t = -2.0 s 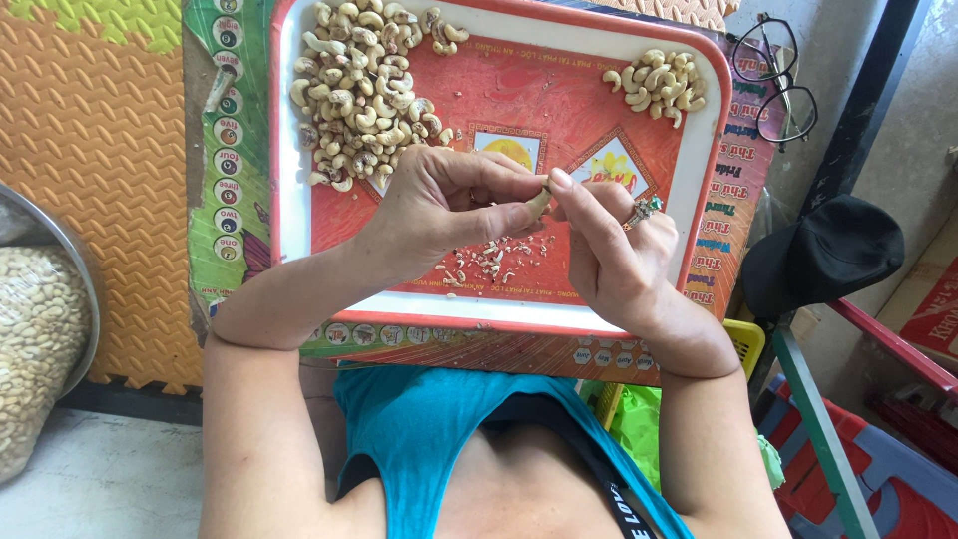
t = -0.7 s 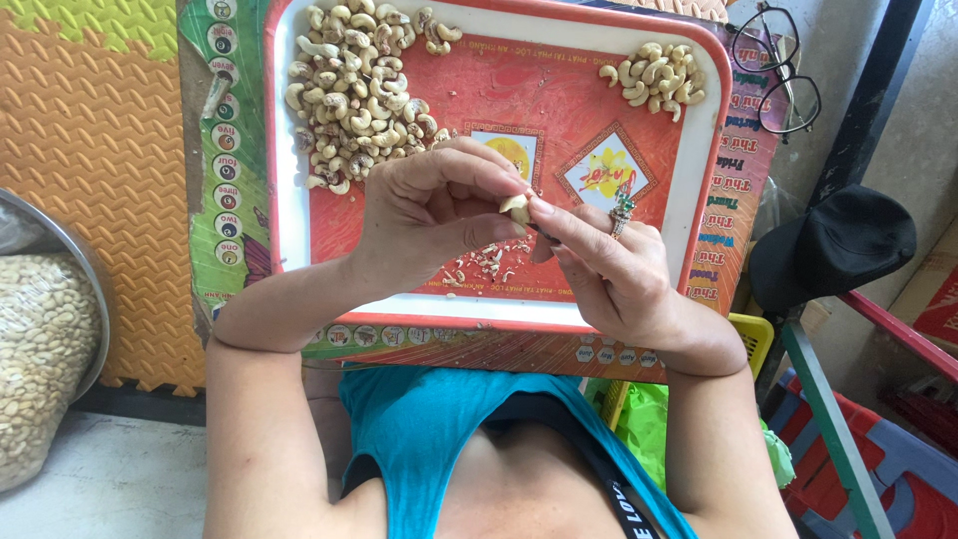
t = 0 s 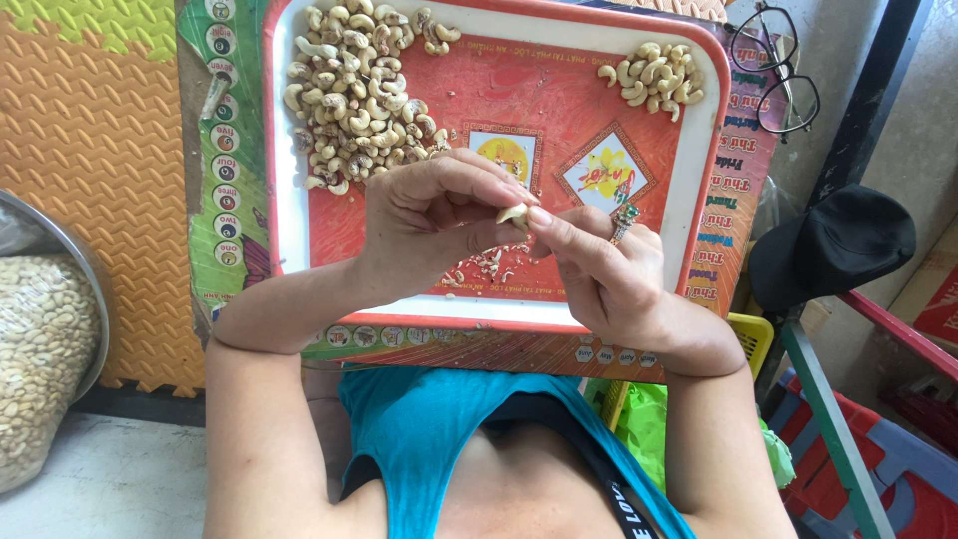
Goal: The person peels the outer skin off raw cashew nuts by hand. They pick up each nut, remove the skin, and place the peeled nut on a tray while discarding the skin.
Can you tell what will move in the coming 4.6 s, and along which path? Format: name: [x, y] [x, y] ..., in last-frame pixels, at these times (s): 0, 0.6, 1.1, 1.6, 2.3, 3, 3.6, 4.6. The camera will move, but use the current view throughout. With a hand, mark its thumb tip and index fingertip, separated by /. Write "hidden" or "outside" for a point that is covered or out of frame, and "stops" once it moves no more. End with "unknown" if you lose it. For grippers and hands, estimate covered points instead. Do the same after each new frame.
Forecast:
pale cashew nut: [513, 214] [520, 211] [523, 205] [526, 214] [531, 223] [521, 200] [510, 196] [521, 222]
left hand: [518, 238]/[515, 199] [518, 235]/[526, 191] [519, 228]/[529, 180] [523, 236]/[535, 186] [516, 234]/[543, 200] [501, 216]/[514, 179] [499, 218]/[503, 175] [509, 223]/[503, 207]
right hand: [556, 238]/[519, 209] [572, 234]/[531, 205] [570, 231]/[536, 197] [587, 230]/[540, 203] [595, 227]/[540, 204] [588, 248]/[561, 204] [574, 254]/[551, 211] [563, 245]/[539, 225]

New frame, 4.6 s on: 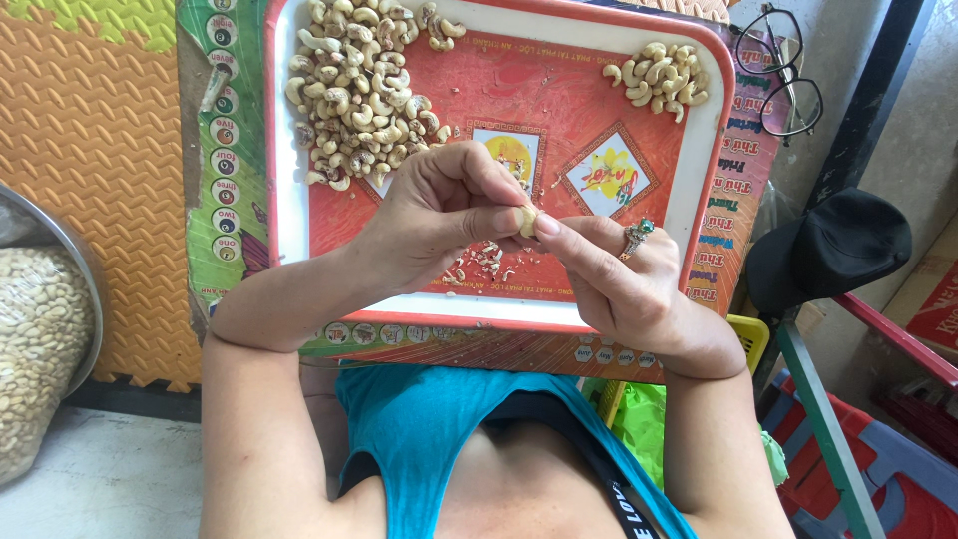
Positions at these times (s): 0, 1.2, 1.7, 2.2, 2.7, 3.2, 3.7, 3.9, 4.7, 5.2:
pale cashew nut: [527, 220] [528, 230] [528, 232] [531, 230] [535, 239] [532, 239] [533, 241] [531, 244] stops
left hand: [515, 221]/[509, 205] [526, 253]/[535, 203] [525, 252]/[535, 204] [535, 259]/[540, 194] [534, 258]/[544, 206] [528, 258]/[533, 215] [536, 253]/[543, 219] [530, 254]/[542, 215] [524, 254]/[531, 191] [508, 252]/[530, 215]
right hand: [567, 244]/[544, 224] [574, 249]/[540, 218] [574, 253]/[542, 226] [585, 248]/[547, 224] [590, 249]/[546, 232] [579, 249]/[539, 234] [587, 246]/[544, 230] [586, 245]/[544, 232] stops

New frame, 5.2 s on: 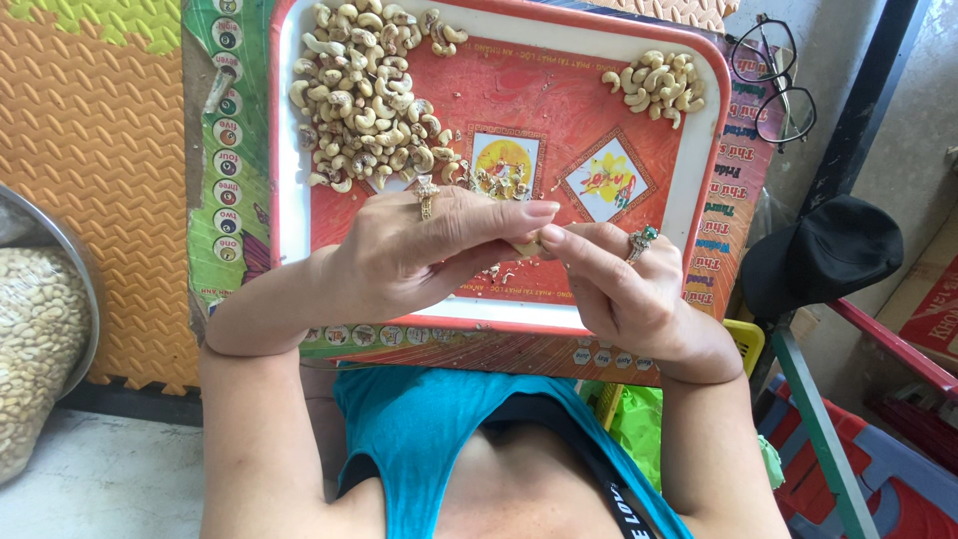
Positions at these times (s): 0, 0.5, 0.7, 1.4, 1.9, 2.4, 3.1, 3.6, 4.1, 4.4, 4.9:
pale cashew nut: [528, 244] [531, 244] [531, 245] [534, 245] [536, 230] [542, 223] [545, 230] [542, 238] [541, 251] [542, 253] [540, 226]
small dark peeling knife: hidden hidden [574, 248] [570, 246] [577, 242] [561, 239] [558, 246] [554, 250] [569, 241] [578, 236] [594, 226]
left hand: [511, 252]/[533, 215] [489, 260]/[541, 237] [489, 259]/[540, 245] [480, 255]/[516, 245] [520, 242]/[532, 216] [529, 241]/[528, 222] [530, 246]/[536, 238] [531, 251]/[542, 235] [527, 255]/[540, 246] [522, 254]/[541, 251] [520, 244]/[534, 211]
right hand: [579, 249]/[552, 229] [577, 258]/[558, 223] [577, 261]/[556, 212] [577, 261]/[545, 228] [593, 262]/[560, 217] [571, 253]/[566, 199] [568, 255]/[556, 208] [570, 260]/[564, 222] [567, 260]/[546, 235] [563, 259]/[545, 231] [593, 240]/[576, 199]

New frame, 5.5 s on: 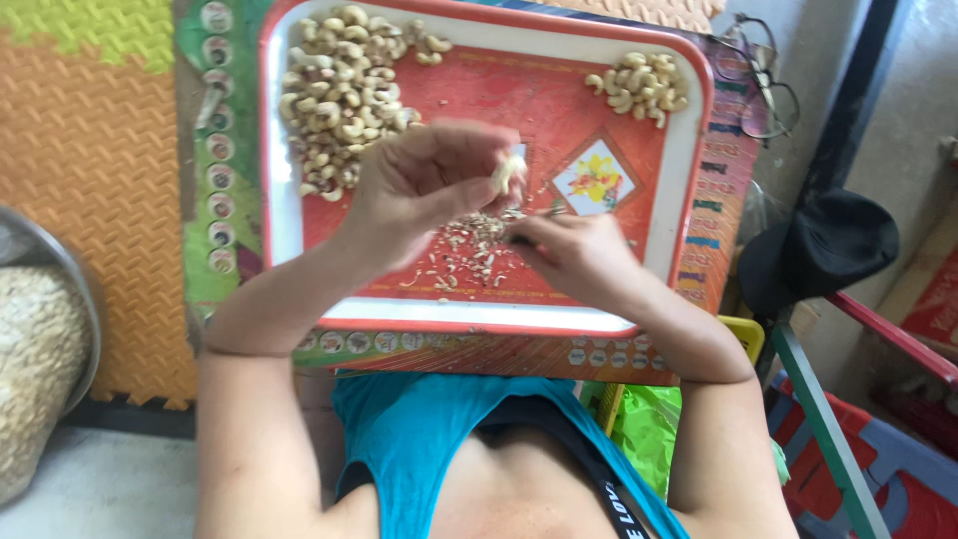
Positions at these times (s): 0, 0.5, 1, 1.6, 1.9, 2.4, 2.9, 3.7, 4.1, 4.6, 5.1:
small dark peeling knife: [519, 238] [502, 261] [501, 271] [594, 279] [594, 268] [553, 237] [534, 241] [523, 228] [520, 249] [519, 256] [517, 263]
cashew nut with brown skin patches: hidden hidden hidden hidden hidden [492, 197] [500, 209] [491, 207] [488, 227] [491, 241] [491, 245]
left hand: [499, 187]/[510, 144] [646, 83]/[651, 86] unknown
right hand: [511, 246]/[509, 233] [495, 266]/[493, 256] [498, 281]/[489, 267] [596, 283]/[567, 249] [598, 273]/[576, 238] [579, 249]/[554, 196] [558, 251]/[523, 205] [552, 238]/[521, 201] [549, 256]/[514, 218] [542, 267]/[507, 239] [546, 269]/[516, 230]

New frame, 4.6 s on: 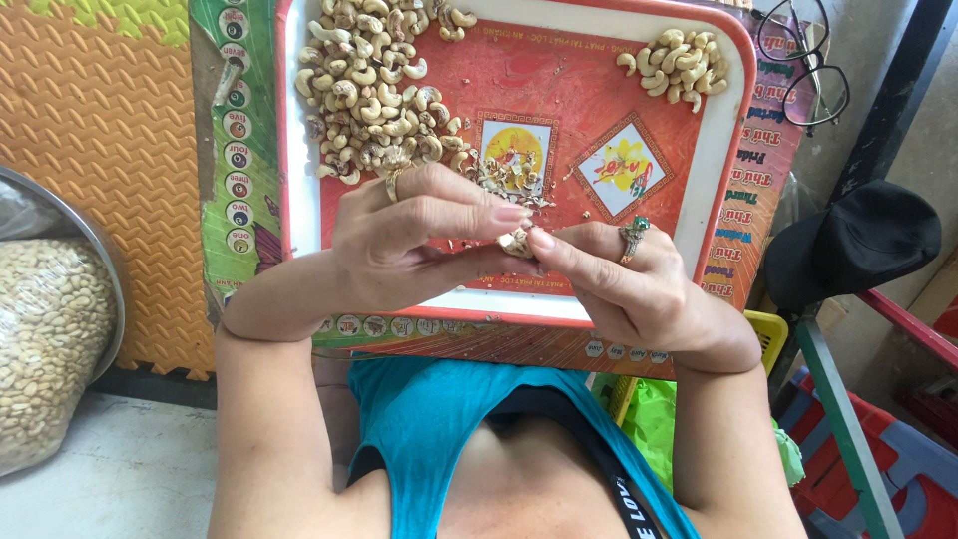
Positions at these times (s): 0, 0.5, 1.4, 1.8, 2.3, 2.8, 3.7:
small dark peeling knife: [543, 254] [542, 261] [555, 244] [543, 264] [544, 278] [537, 277] hidden
left hand: [527, 265]/[508, 221] [518, 261]/[512, 229] [526, 255]/[521, 191] [530, 277]/[507, 222] [529, 289]/[505, 232] [527, 293]/[507, 243] [533, 272]/[524, 212]
right hand: [567, 266]/[533, 237] [571, 268]/[542, 227] [576, 258]/[551, 216] [566, 274]/[544, 232] [567, 287]/[540, 235] [563, 284]/[536, 252] [581, 264]/[552, 227]

